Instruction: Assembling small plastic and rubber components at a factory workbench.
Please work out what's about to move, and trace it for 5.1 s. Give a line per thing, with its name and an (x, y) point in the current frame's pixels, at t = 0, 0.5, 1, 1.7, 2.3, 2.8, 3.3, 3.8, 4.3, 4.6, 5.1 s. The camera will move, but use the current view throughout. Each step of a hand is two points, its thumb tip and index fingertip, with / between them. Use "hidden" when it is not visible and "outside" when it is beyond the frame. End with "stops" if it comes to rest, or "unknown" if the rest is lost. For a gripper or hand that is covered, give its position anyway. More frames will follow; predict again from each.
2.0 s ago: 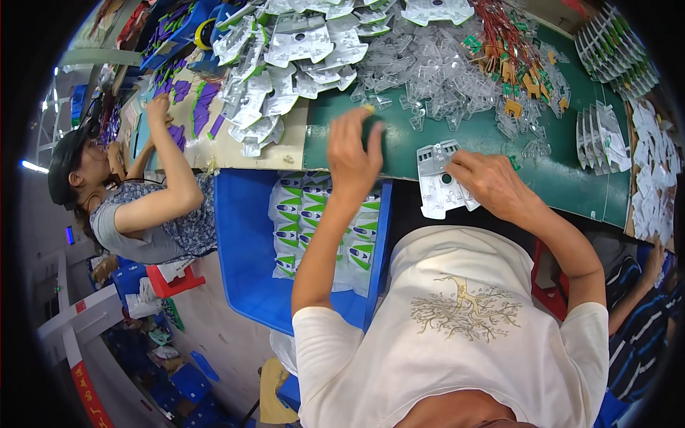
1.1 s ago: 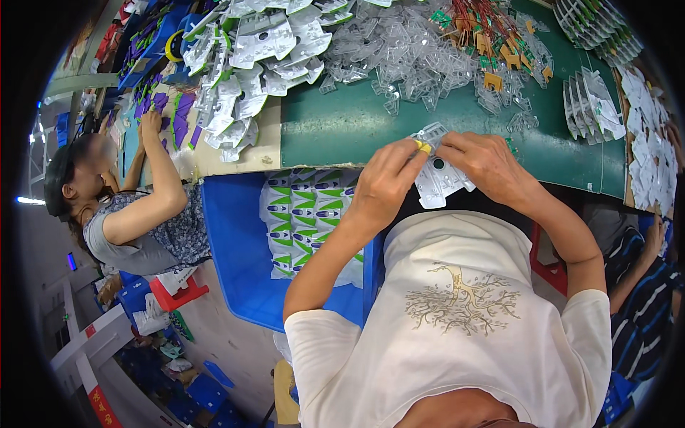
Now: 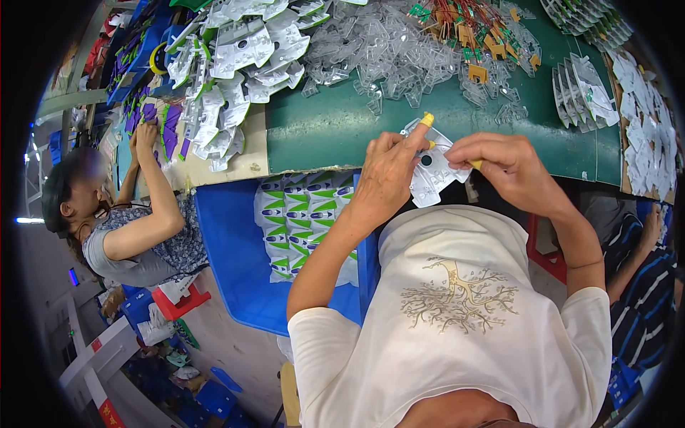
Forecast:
white plastic housing: (432, 165) (435, 167) (447, 164) (606, 90) stops
small circuit board with red wires: hidden hidden hidden hidden hidden (525, 75) (506, 134) (491, 137) (486, 125) (485, 129) hidden
left hand: (415, 163)/(428, 120) (414, 162)/(423, 118) (412, 158)/(420, 119) (414, 143)/(414, 125) (419, 145)/(420, 132) (417, 135)/(410, 114) (453, 135)/(449, 120) (459, 136)/(448, 111) (448, 126)/(434, 95) (455, 134)/(444, 108) (333, 8)/outside
right hand: (474, 166)/(457, 156) (463, 186)/(451, 179) (477, 162)/(476, 147) (623, 120)/(626, 113) (498, 26)/(496, 19) (517, 72)/(509, 61) (506, 143)/(494, 125) (474, 140)/(470, 131) (468, 127)/(459, 117) (468, 134)/(462, 126) (491, 100)/(491, 95)

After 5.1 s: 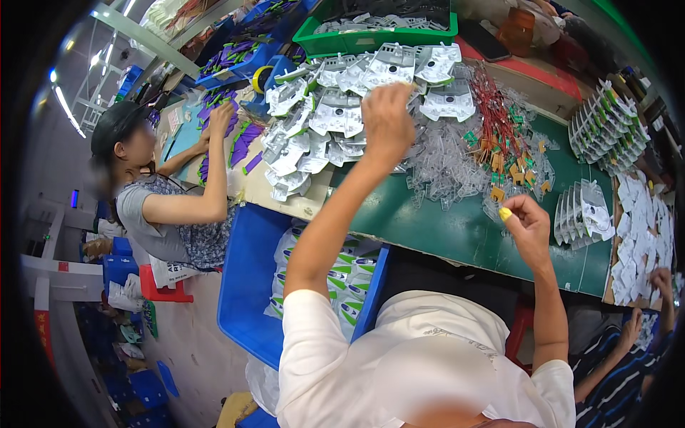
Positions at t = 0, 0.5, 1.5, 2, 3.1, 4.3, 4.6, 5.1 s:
white plastic housing: (391, 67) (418, 149) (441, 243) (442, 243) (445, 247) (448, 247) (447, 247) (454, 247)
small circuit board with red wires: hidden hidden (496, 232) (496, 234) hidden (475, 239) (444, 261) (445, 267)
clear plastic piece: hidden hidden (416, 190) (411, 207) (443, 223) (445, 220) stops
left hand: (410, 113)/(414, 91) (413, 176)/(420, 168) (407, 190)/(409, 173) (398, 208)/(401, 185) (427, 246)/(438, 232) (428, 245)/(459, 217) (431, 246)/(459, 217) (436, 242)/(457, 212)
right hand: (499, 215)/(500, 211) (495, 236)/(495, 234) (460, 247)/(454, 239) (460, 247)/(451, 236) (459, 245)/(453, 237) (469, 243)/(465, 233) (467, 259)/(458, 249) (483, 260)/(484, 242)

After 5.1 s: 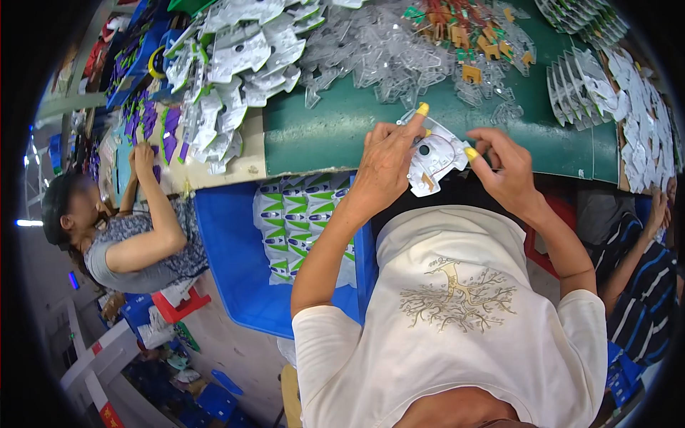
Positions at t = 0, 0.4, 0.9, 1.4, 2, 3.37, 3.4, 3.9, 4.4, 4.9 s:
white plastic housing: (431, 154) (538, 106) (598, 77) stops
white plastic housing: hidden hidden hidden hidden hidden hidden hidden (215, 87) (419, 159) (417, 165)
small circuit board with red wires: (428, 182) (540, 141) (603, 89) stops
small circuit board with red wires: hidden hidden hidden (478, 48) (471, 74) hidden hidden hidden hidden (488, 138)
left hand: (408, 154)/(420, 111) (400, 148)/(393, 112) (415, 154)/(415, 126) (419, 156)/(420, 134) (412, 133)/(407, 112) (322, 105)/(308, 85) (282, 95)/(264, 78) (232, 103)/(221, 92) (423, 193)/(421, 177) (386, 100)/(374, 92)
right hand: (472, 160)/(467, 139) (578, 132)/(583, 118) (623, 112)/(627, 102) (486, 41)/(484, 37) (494, 84)/(484, 77) (435, 127)/(429, 124) (439, 125)/(434, 122) (449, 139)/(446, 132) (445, 156)/(442, 149) (441, 162)/(434, 157)

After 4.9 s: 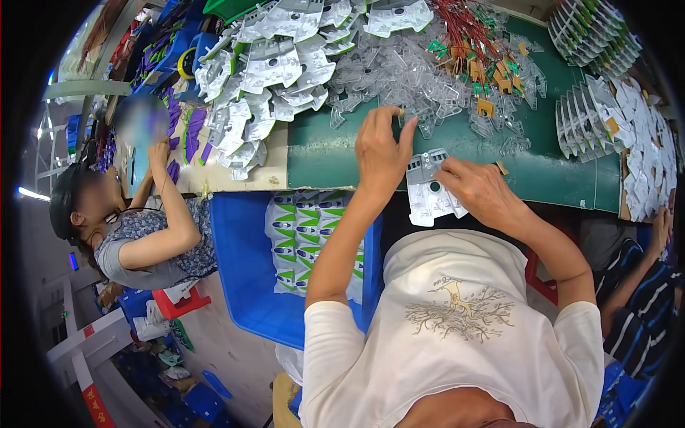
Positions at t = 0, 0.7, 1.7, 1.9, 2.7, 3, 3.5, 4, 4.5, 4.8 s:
white plastic housing: (433, 187) (436, 189) (439, 192) (440, 189) (443, 192) (446, 189) (599, 123) (618, 107) stops
small circuit board with red wires: (502, 167) (505, 173) hidden hidden (438, 201) (440, 203) (596, 142) hidden hidden hidden
small circuit board with red wires: hidden hidden hidden hidden hidden hidden hidden hidden (455, 61) (476, 68)
clear plastic piece: (405, 116) (390, 148) (430, 164) (433, 161) hidden hidden hidden hidden hidden hidden
left hand: (410, 123)/(400, 114) (388, 170)/(380, 142) (425, 188)/(428, 177) (425, 188)/(428, 178) (424, 187)/(436, 146) (426, 185)/(437, 144) (418, 178)/(421, 158) (434, 180)/(440, 166) (435, 184)/(439, 173) (434, 183)/(440, 172)
right hand: (456, 187)/(450, 181) (458, 185)/(447, 179) (456, 182)/(454, 172) (458, 192)/(453, 174) (462, 209)/(453, 202) (486, 195)/(482, 181) (628, 155)/(633, 144) (646, 143)/(647, 133) (469, 58)/(467, 50) (483, 43)/(480, 42)

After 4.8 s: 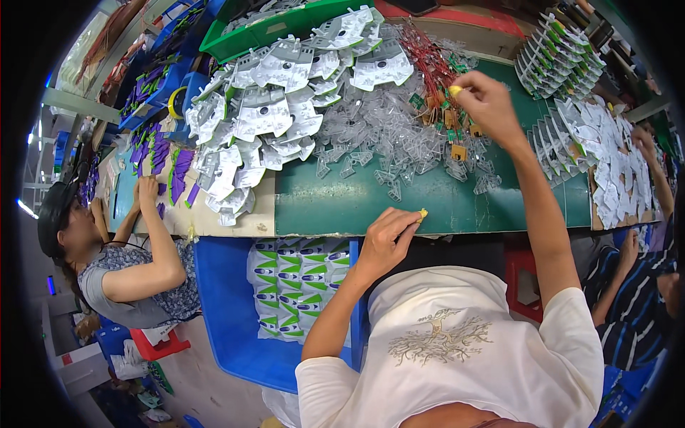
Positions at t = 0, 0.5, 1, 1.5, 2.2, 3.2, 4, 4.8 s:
white plastic housing: (285, 66) (285, 66) (285, 66) (285, 66) (344, 57) (425, 231) stops
small circuit board with red wires: (449, 116) (485, 193) (472, 203) hidden hidden hidden hidden hidden
clear plastic piece: hidden hidden hidden hidden hidden (391, 183) (408, 212) (423, 206)
left hand: (414, 225)/(418, 215) (431, 202)/(429, 182) (442, 203)/(435, 188) (440, 186)/(441, 175) (361, 98)/(365, 80) (377, 188)/(386, 172) (393, 233)/(399, 216) (416, 231)/(418, 210)
right hand: (456, 92)/(453, 91) (479, 198)/(479, 192) (455, 204)/(452, 198) (449, 191)/(445, 186) (476, 192)/(475, 188) (444, 229)/(433, 221) (446, 228)/(434, 220) (445, 237)/(444, 219)

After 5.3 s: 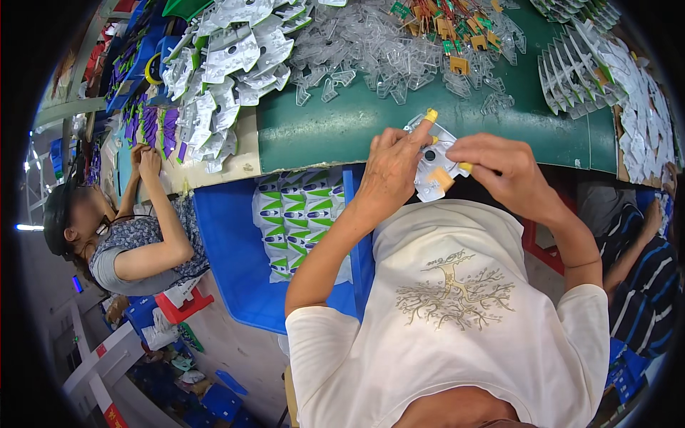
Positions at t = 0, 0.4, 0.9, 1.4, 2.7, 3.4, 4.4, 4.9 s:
white plastic housing: (435, 160) (436, 158) (515, 102) (600, 51) (576, 54) outside outside outside
stack of white and green housings: (572, 74) (572, 74) (572, 74) (572, 74) (571, 84) (563, 23) outside outside
small circuit board with red wires: (441, 179) (429, 165) (510, 119) (589, 48) (566, 57) stops
left hand: (417, 158)/(431, 116) (416, 153)/(421, 110) (382, 138)/(376, 113) (422, 140)/(421, 119) (496, 37)/(494, 20) unknown
right hand: (471, 166)/(456, 157) (472, 169)/(463, 157) (572, 128)/(576, 113) (632, 75)/(631, 65) (568, 122)/(560, 115) (550, 62)/(543, 62) (513, 11)/(507, 11) (516, 16)/(511, 15)

